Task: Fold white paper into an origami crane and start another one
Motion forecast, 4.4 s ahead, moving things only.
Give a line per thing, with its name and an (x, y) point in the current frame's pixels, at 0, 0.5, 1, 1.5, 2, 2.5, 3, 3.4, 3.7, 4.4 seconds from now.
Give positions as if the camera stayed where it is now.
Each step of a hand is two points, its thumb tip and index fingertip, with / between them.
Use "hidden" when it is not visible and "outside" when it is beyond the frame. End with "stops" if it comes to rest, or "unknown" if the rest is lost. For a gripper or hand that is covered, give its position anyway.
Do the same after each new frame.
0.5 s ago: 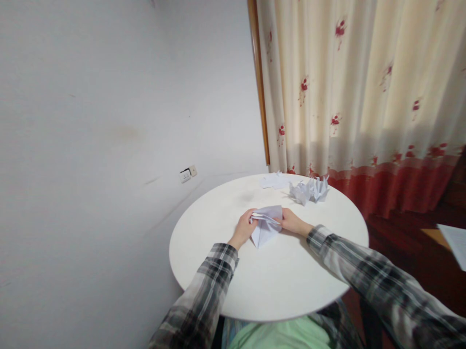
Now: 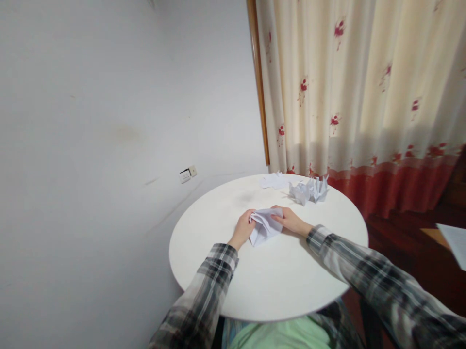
partly folded white origami paper: (265, 225) (266, 220) (266, 219) (268, 217) (270, 216) (271, 216) (271, 214) (269, 215) (269, 216) (265, 221)
left hand: (254, 221)/(259, 214) (251, 218)/(258, 214) (252, 221)/(260, 216) (253, 223)/(263, 216) (260, 224)/(266, 217) (263, 226)/(266, 219) (258, 221)/(262, 216) (259, 224)/(255, 207) stops
right hand: (271, 217)/(269, 216) (274, 212)/(274, 214) (278, 207)/(276, 206) (281, 214)/(279, 214) (281, 213)/(278, 214) (281, 214)/(277, 213) (281, 211)/(277, 211) (280, 212)/(277, 211) (278, 212)/(276, 212) (273, 223)/(268, 221)

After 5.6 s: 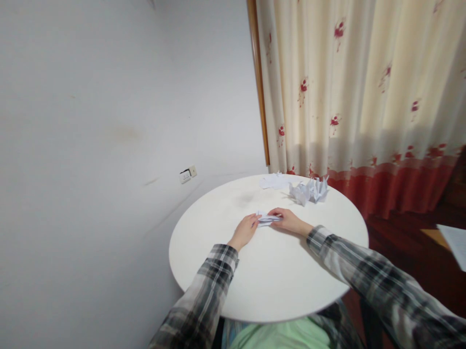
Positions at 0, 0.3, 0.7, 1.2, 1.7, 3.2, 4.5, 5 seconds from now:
left hand: (258, 222)/(262, 216) (258, 221)/(262, 216) (259, 219)/(263, 216) (258, 217)/(262, 218) (259, 217)/(260, 225) (260, 222)/(265, 218) (257, 218)/(262, 217) (254, 221)/(259, 215)
right hand: (273, 224)/(269, 217) (275, 219)/(269, 215) (276, 217)/(270, 212) (275, 214)/(273, 203) (275, 213)/(273, 204) (275, 221)/(267, 217) (273, 224)/(268, 209) (274, 223)/(268, 210)

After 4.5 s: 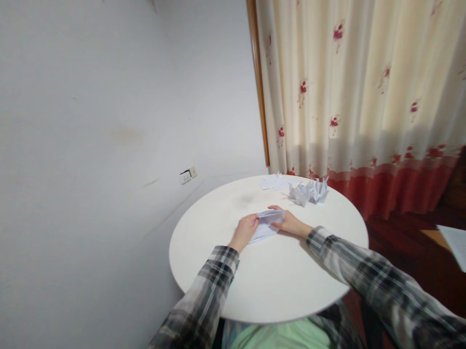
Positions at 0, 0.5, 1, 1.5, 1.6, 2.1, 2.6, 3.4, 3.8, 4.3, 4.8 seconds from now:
partly folded white origami paper: (266, 224) (264, 227) (262, 227) (265, 231) (265, 231) (267, 229) (267, 230) (270, 234) stops
left hand: (257, 219)/(262, 218) (254, 222)/(259, 216) (254, 224)/(255, 208) (256, 229)/(258, 217) (256, 228)/(257, 215) (255, 225)/(260, 216) (257, 217)/(263, 221) (264, 229)/(268, 223) (264, 231)/(268, 223) (263, 230)/(267, 223) (261, 224)/(265, 225)

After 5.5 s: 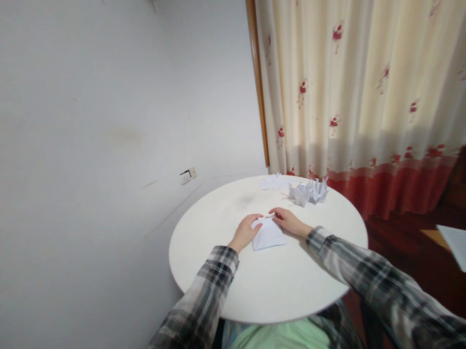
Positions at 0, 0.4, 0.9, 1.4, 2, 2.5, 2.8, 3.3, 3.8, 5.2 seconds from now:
left hand: (261, 225)/(264, 218) (260, 224)/(264, 219) (261, 223)/(264, 220) (261, 222)/(264, 221) (261, 224)/(262, 226) (258, 219)/(258, 221) (257, 217)/(257, 218) (264, 225)/(262, 216) (271, 243)/(266, 214) (261, 220)/(265, 219)
right hand: (274, 219)/(269, 214) (275, 217)/(269, 215) (276, 216)/(269, 214) (276, 215)/(269, 213) (275, 217)/(269, 213) (274, 218)/(269, 210) (274, 218)/(269, 211) (276, 215)/(273, 208) stops

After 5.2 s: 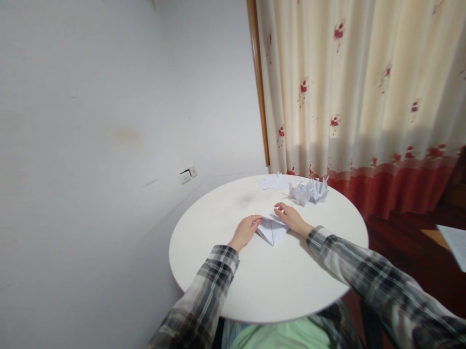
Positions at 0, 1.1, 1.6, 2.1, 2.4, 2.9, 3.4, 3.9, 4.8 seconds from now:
partly folded white origami paper: (272, 229) (266, 223) (266, 225) (266, 225) (266, 224) (265, 225) (264, 225) (267, 221) (267, 220)
left hand: (261, 220)/(265, 219) (256, 216)/(255, 224) (255, 221)/(256, 220) (255, 222)/(257, 216) (255, 223)/(257, 216) (256, 223)/(257, 215) (256, 223)/(257, 216) (255, 224)/(255, 211) (257, 225)/(260, 224)
right hand: (276, 210)/(274, 208) (274, 213)/(273, 211) (274, 217)/(273, 217) (275, 216)/(275, 220) (275, 216)/(275, 220) (275, 217)/(275, 221) (274, 218)/(274, 221) (277, 215)/(279, 219) (278, 214)/(279, 219)

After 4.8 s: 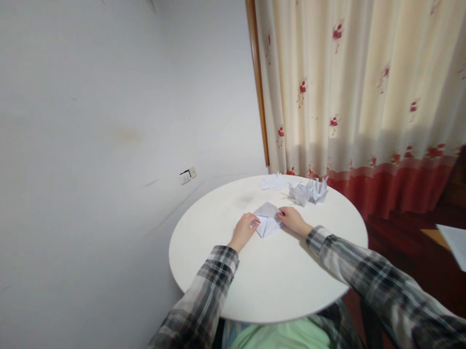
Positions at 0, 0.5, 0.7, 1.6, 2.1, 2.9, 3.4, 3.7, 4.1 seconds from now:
left hand: (257, 225)/(260, 224) (255, 224)/(261, 224) (258, 224)/(263, 224) (266, 231)/(268, 220) (266, 231)/(267, 219) (267, 230)/(269, 221) (267, 230)/(269, 220) (267, 229)/(267, 221) (265, 228)/(263, 218)

